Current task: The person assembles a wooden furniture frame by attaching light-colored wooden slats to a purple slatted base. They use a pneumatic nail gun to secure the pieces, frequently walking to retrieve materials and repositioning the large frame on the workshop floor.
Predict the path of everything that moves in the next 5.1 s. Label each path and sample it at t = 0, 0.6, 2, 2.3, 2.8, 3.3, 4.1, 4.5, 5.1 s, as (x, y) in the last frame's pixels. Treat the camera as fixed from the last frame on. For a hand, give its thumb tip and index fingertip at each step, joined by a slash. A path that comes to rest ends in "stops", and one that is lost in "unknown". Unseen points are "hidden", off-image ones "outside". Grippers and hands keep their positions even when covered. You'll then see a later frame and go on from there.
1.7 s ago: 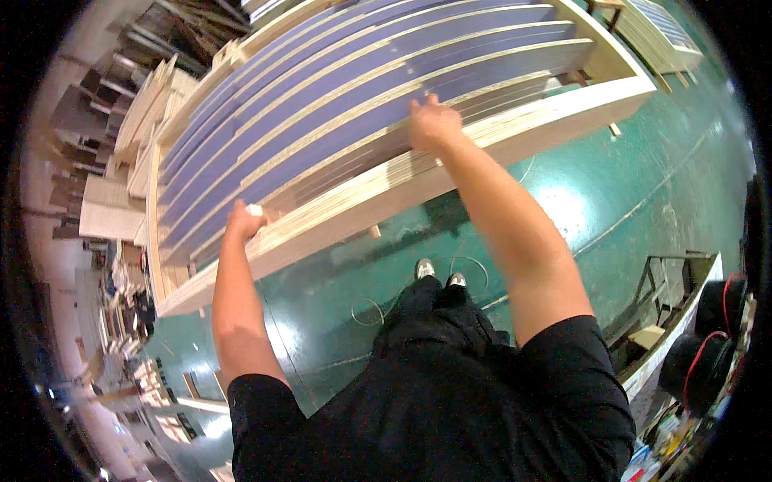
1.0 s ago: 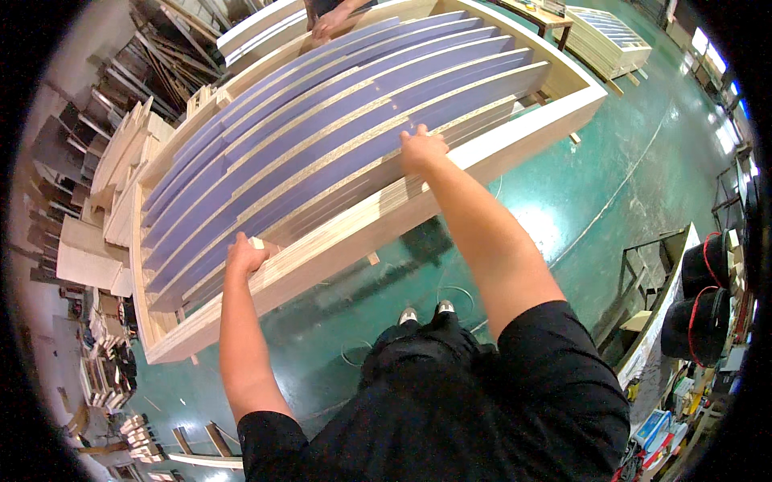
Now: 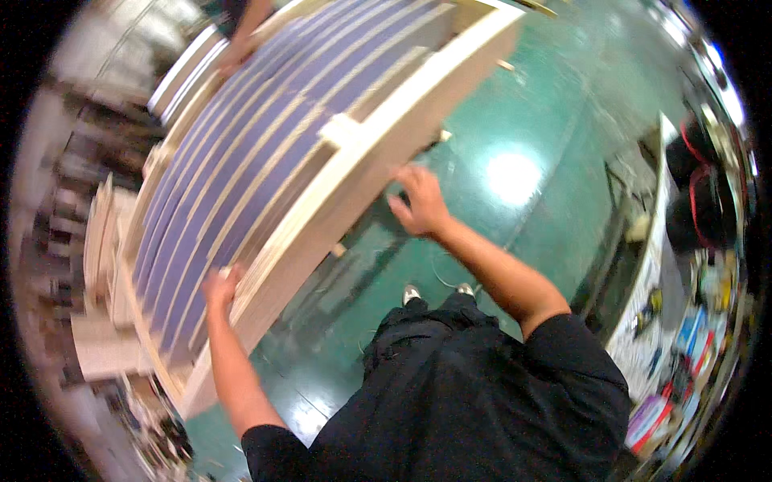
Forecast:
yellow pneumatic nail gun: (649, 310) (649, 310) (563, 328) (458, 328) (263, 322) (190, 322) (190, 332) stops
short plywood block: (226, 274) hidden (228, 297) stops
left hand: (233, 274)/(211, 276) (217, 285)/(222, 284) (254, 332)/(228, 296) (253, 334)/(231, 294) (254, 332)/(233, 294) (254, 335)/(223, 295) stops
right hand: (389, 208)/(389, 178) (630, 300)/(643, 294) (564, 316)/(565, 317) (481, 321)/(482, 312) (340, 310)/(331, 276) (247, 293)/(228, 276) (238, 306)/(222, 296) (238, 305)/(224, 289) (245, 299)/(223, 290)

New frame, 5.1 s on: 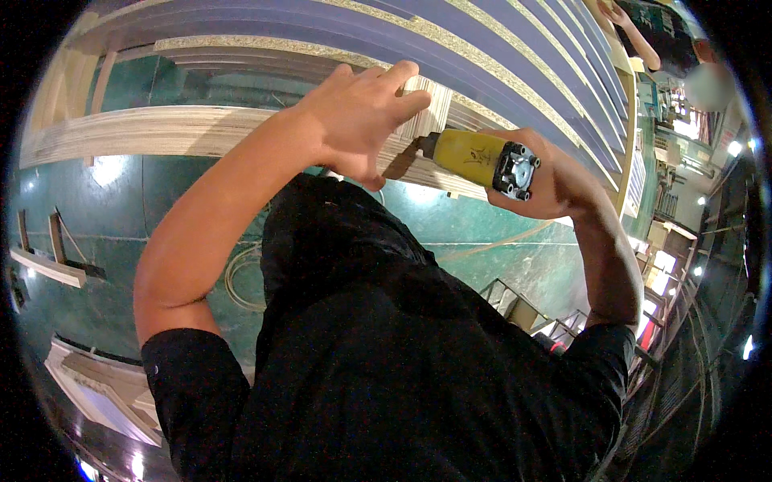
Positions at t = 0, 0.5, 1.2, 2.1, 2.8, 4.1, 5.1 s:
yellow pneumatic nail gun: (480, 160) (517, 207) (583, 233) (583, 214) (585, 218) (423, 385) hidden
left hand: (367, 170)/(423, 97) (383, 170)/(419, 97) (549, 220)/(582, 181) (543, 210)/(571, 179) (541, 211)/(573, 179) (523, 154)/(541, 145) (537, 183)/(549, 166)
right hand: (493, 201)/(480, 136) (528, 243)/(514, 188) (587, 252)/(587, 223) (589, 235)/(582, 205) (589, 240)/(586, 207) (424, 381)/(422, 386) (435, 360)/(443, 365)

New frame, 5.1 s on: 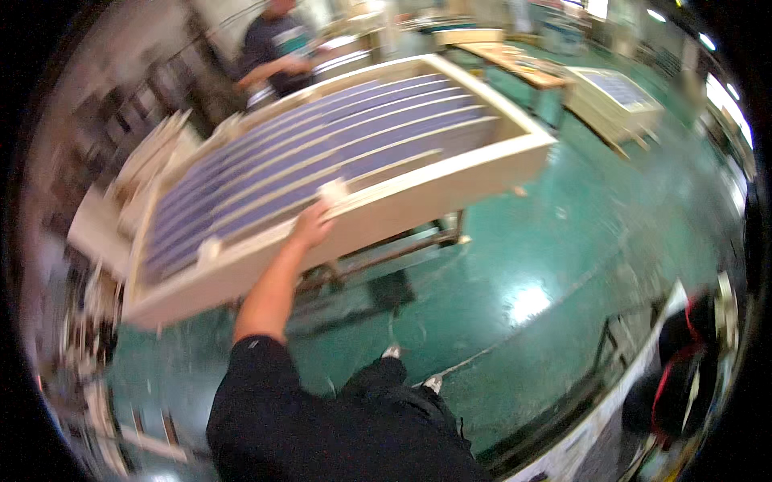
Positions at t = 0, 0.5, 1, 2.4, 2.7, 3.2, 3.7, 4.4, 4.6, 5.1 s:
yellow pneumatic nail gun: hidden hidden (293, 343) (127, 308) (123, 307) (122, 306) (132, 320) (126, 326) stops
left hand: (326, 223)/(322, 206) (348, 224)/(344, 210) (261, 353)/(254, 327) (209, 415)/(213, 419) (191, 391)/(196, 394) (200, 400)/(205, 403) (181, 362)/(185, 365) stops
right hand: (534, 456)/(554, 456) (523, 431)/(545, 429) (296, 355)/(296, 348) (130, 316)/(124, 305) (126, 317)/(120, 305) (123, 317)/(119, 301) (130, 337)/(130, 317) (124, 340)/(122, 322) stops

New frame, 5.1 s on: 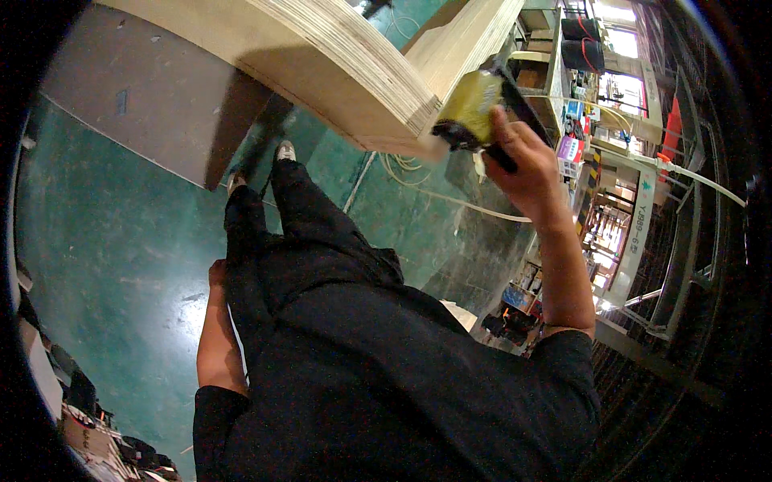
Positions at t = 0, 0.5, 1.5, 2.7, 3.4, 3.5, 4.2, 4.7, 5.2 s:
yellow pneumatic nail gun: (480, 112) (478, 108) (477, 105) (479, 110) (472, 111) (474, 115) (479, 133) (417, 227) (426, 210)
left hand: (228, 259)/(231, 257) (231, 261)/(229, 258) (230, 256)/(230, 252) (230, 256)/(228, 256) (226, 251)/(226, 250) (227, 250)/(227, 250) (224, 239)/(223, 241) (430, 138)/(437, 105) (368, 124)/(370, 86)
right hand: (485, 159)/(482, 110) (492, 155)/(482, 109) (502, 145)/(489, 93) (500, 153)/(489, 98) (489, 152)/(482, 105) (489, 154)/(479, 108) (485, 172)/(487, 127) (414, 240)/(423, 218) (417, 220)/(425, 209)

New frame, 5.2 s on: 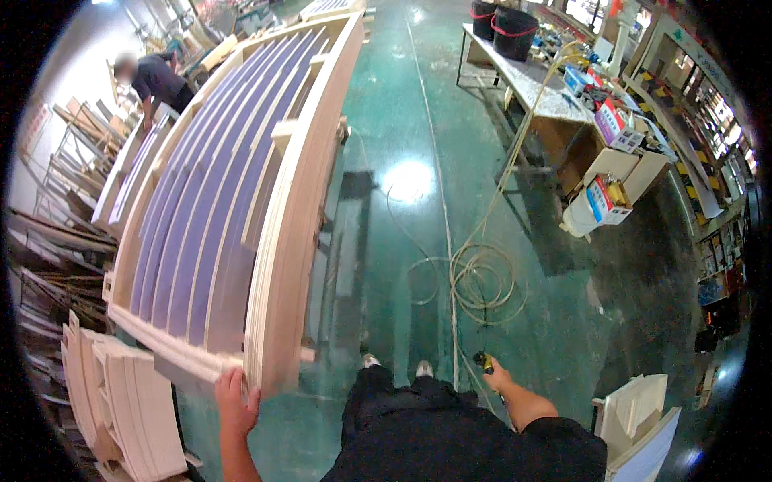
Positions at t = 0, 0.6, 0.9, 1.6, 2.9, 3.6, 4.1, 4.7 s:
yellow pneumatic nail gun: (485, 364) (477, 258) (480, 199) (482, 141) (534, 95) hidden hidden hidden
left hand: (255, 392)/(243, 376) (321, 226)/(310, 216) (317, 177)/(298, 171) (307, 120)/(291, 120) (310, 143)/(286, 142) (330, 112)/(312, 111) stops
right hand: (482, 377)/(494, 357) (481, 263)/(482, 255) (479, 209)/(480, 211) (481, 147)/(483, 148) (487, 109)/(490, 103) (338, 90)/(316, 87) stops

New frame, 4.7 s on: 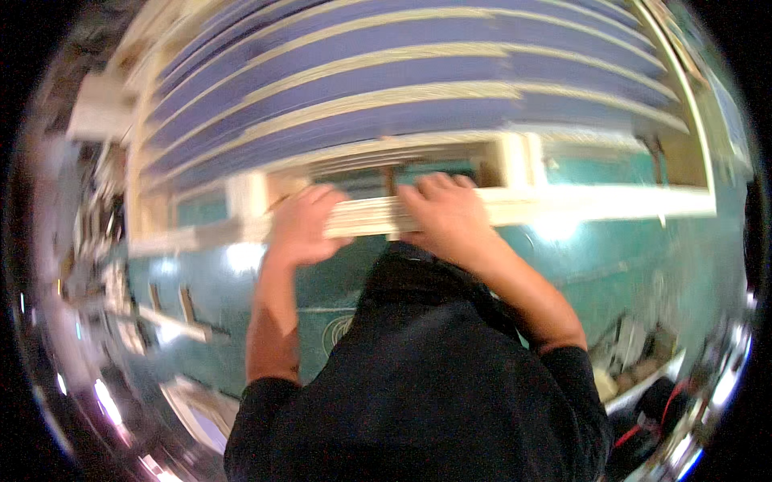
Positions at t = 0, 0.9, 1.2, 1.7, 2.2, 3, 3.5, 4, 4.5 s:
left hand: (352, 237)/(347, 203) (353, 231)/(347, 196) (357, 232)/(351, 197) (356, 232)/(351, 196) (352, 235)/(345, 197) (349, 233)/(344, 195) (355, 234)/(349, 198) outside (300, 31)/(308, 8)
right hand: (410, 232)/(411, 193) (409, 229)/(413, 188) (414, 229)/(417, 188) (412, 230)/(416, 189) (411, 230)/(412, 190) (408, 230)/(411, 191) (411, 231)/(409, 185) outside (572, 16)/(571, 1)

